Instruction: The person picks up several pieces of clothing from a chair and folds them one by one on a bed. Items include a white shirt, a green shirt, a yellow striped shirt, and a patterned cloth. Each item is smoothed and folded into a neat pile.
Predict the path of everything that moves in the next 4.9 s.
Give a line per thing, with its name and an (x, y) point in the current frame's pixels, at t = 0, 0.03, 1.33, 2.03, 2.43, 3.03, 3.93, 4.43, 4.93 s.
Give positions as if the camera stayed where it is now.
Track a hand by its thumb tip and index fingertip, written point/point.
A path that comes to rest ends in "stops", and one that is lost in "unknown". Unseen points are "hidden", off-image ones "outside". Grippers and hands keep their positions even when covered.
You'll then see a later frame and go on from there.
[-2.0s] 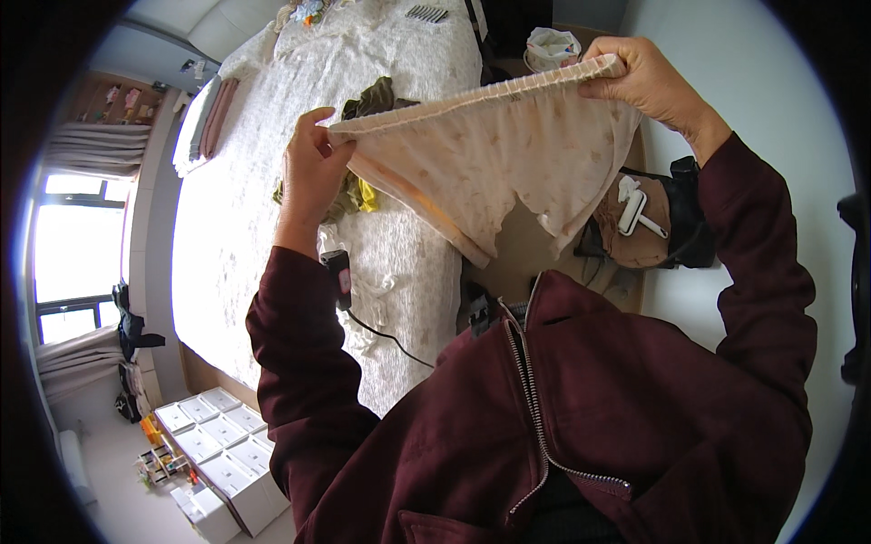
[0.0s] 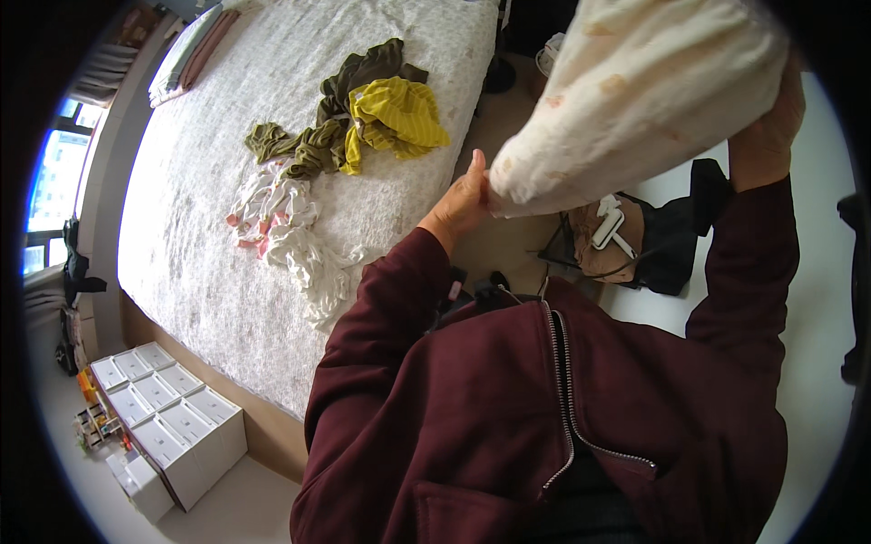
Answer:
cream patterned pants: (640, 102) (648, 110) (479, 183) (171, 338) (154, 267) (298, 405) (283, 340) (269, 351) (241, 376)
left hand: (474, 151)/(517, 174) (482, 154)/(527, 182) (351, 405)/(344, 389) (92, 427)/(93, 420) (167, 462)/(162, 449) (367, 432)/(370, 425) (337, 377)/(343, 380) (310, 394)/(312, 390) (252, 430)/(250, 420)

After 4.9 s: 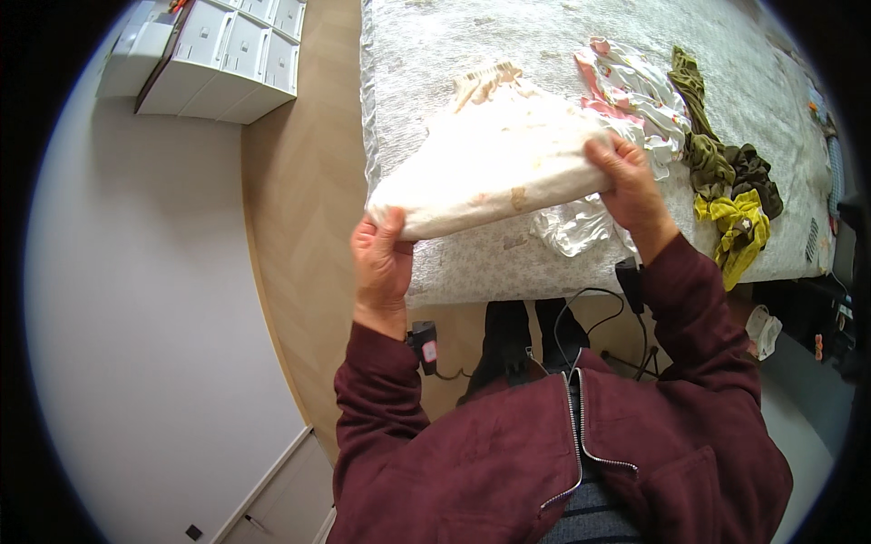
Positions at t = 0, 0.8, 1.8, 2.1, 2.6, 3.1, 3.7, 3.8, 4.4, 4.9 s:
cream patterned pants: (493, 163) (474, 193) (485, 220) stops
olive green shirt: (705, 152) (705, 152) (705, 152) (705, 152) (705, 152) (708, 145) (699, 219) (703, 233) (783, 272) (710, 274)
plain white garment: (578, 224) (578, 224) (578, 224) (638, 175) (622, 158) (619, 79) stops
left hand: (393, 212)/(401, 194) (389, 181)/(397, 177) (481, 290)/(477, 283) (487, 293)/(485, 293) (498, 298)/(493, 295) (507, 293)/(502, 290) (634, 225)/(632, 224) (629, 223)/(630, 224) (615, 226)/(612, 232) (640, 261)/(644, 269)
right hand: (591, 142)/(574, 138) (522, 126)/(521, 128) (599, 202)/(611, 195) (598, 198)/(596, 194) (599, 132)/(594, 120) (687, 145)/(697, 142) (699, 324)/(701, 311) (718, 320)/(715, 310) (781, 327)/(783, 311) (716, 403)/(716, 391)

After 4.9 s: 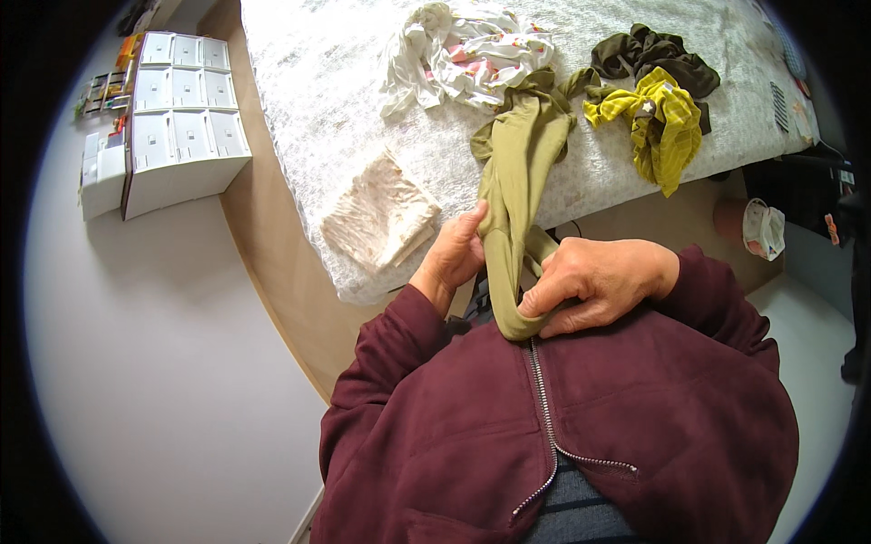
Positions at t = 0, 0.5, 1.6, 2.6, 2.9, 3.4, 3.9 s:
olive green shirt: (517, 184) (516, 163) (467, 186) (378, 233) (380, 232) (376, 226) (432, 178)
left hand: (478, 201)/(502, 205) (483, 268)/(488, 256) (410, 267)/(395, 243) (297, 299)/(263, 324) (267, 282)/(247, 288) (216, 252)/(235, 248) (373, 145)/(383, 135)
right hand: (550, 333)/(543, 318) (531, 219)/(534, 210) outside outside outside outside (446, 83)/(436, 82)

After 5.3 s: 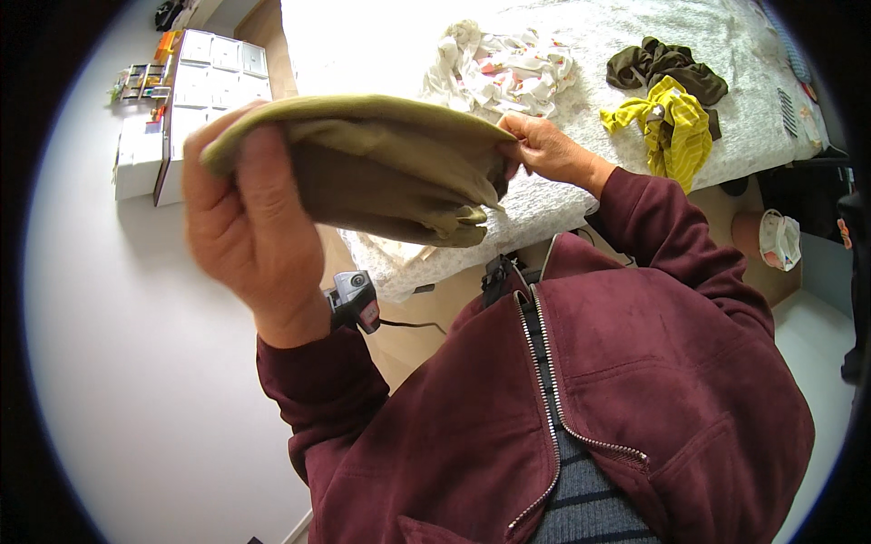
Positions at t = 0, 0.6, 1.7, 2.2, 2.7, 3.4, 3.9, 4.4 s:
olive green shirt: (388, 166) (326, 229) (549, 254) (549, 322) (478, 362) (402, 195) (422, 196) (469, 226)
left hand: (255, 133)/(260, 106) (128, 284)/(133, 246) (477, 307)/(470, 280) (469, 403)/(478, 401) (353, 373)/(330, 338) (271, 195)/(276, 194) (338, 212)/(333, 218) (436, 227)/(431, 203)
right hand: (500, 162)/(493, 150) (507, 222)/(493, 202) (695, 182)/(689, 180) (627, 111)/(620, 111) (490, 235)/(488, 235) (477, 188)/(467, 186) (413, 181)/(395, 183) (394, 232)/(417, 232)

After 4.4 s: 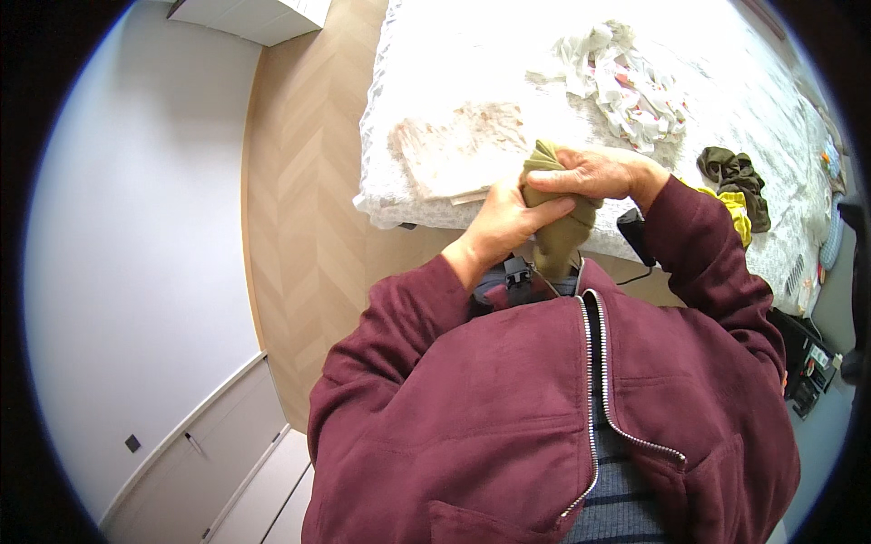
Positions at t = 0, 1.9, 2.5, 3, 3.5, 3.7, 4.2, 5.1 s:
olive green shirt: (558, 211) (470, 134) stops
yellow striped romper: (735, 215) (735, 215) (744, 233) (809, 257) (691, 225) (719, 228) (633, 196) (719, 187)
left hand: (571, 206)/(569, 175) (456, 198)/(455, 202) (512, 199)/(507, 203) (669, 182)/(656, 173) (562, 223)/(557, 215) (562, 217)/(555, 218) (533, 156)/(542, 151) (546, 152)/(552, 131)
right hand: (525, 181)/(529, 192) (691, 251)/(690, 258) (752, 232)/(754, 232) (841, 249)/(840, 233) (645, 244)/(639, 237) (610, 259)/(604, 252) (606, 243)/(602, 239) (734, 229)/(730, 217)

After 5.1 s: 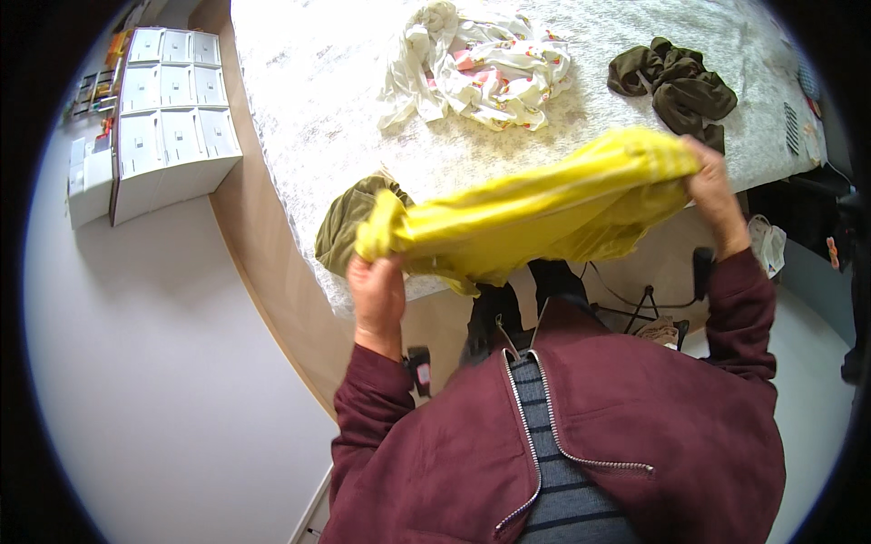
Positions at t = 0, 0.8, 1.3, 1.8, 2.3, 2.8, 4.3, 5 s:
yellow striped romper: (538, 211) (550, 149) (547, 182) (652, 19) (553, 144) (527, 162) (535, 149) (501, 150)
white and pink printed garment: (506, 71) (506, 71) (506, 71) (506, 71) (506, 71) (506, 71) (442, 20) (446, 2)
left hand: (390, 251)/(386, 223) (436, 284)/(453, 273) (429, 266)/(438, 252) (162, 243)/(124, 163) (454, 287)/(470, 273) (477, 289)/(473, 289) (527, 237)/(511, 245) (500, 277)/(492, 279)
right hand: (673, 162)/(660, 151) (678, 223)/(675, 212) (659, 224)/(665, 219) unknown

